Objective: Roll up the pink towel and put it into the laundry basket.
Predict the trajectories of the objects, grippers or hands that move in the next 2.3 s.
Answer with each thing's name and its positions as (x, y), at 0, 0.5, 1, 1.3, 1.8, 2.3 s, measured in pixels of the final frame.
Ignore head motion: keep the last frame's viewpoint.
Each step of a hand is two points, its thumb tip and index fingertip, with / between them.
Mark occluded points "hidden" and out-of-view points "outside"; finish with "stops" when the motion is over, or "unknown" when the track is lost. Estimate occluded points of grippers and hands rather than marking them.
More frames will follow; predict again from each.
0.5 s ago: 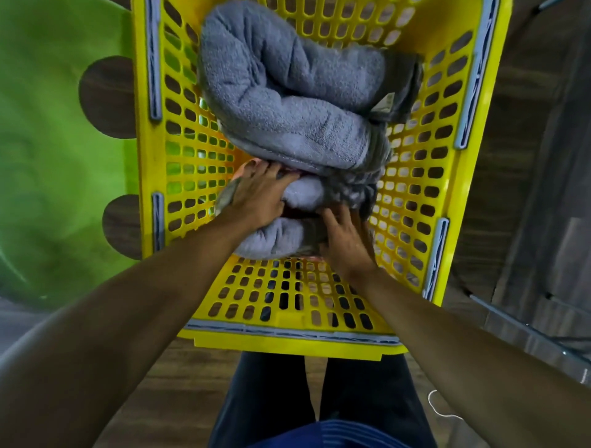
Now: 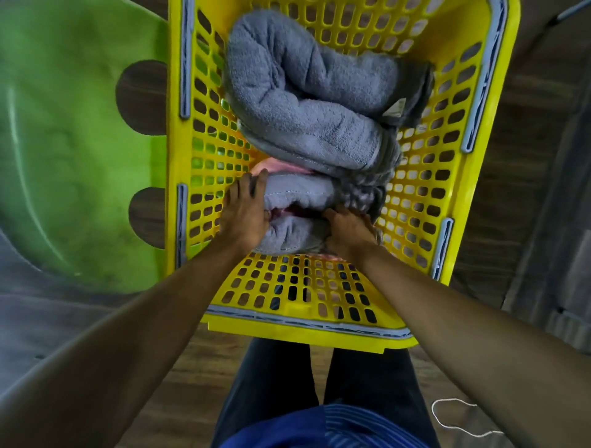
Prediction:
rolled gray towel: (323, 100) (320, 102) (319, 103) (314, 156) (303, 216) (304, 213)
left hand: (267, 214)/(262, 172) (204, 163)/(171, 105) (197, 174)/(171, 117) (170, 158)/(161, 122) (175, 158)/(160, 124) (200, 182)/(167, 128)
right hand: (326, 233)/(322, 213) (311, 125)/(339, 37) (320, 109)/(319, 55) (308, 180)/(309, 121) (287, 260)/(301, 182) (305, 237)/(308, 186)

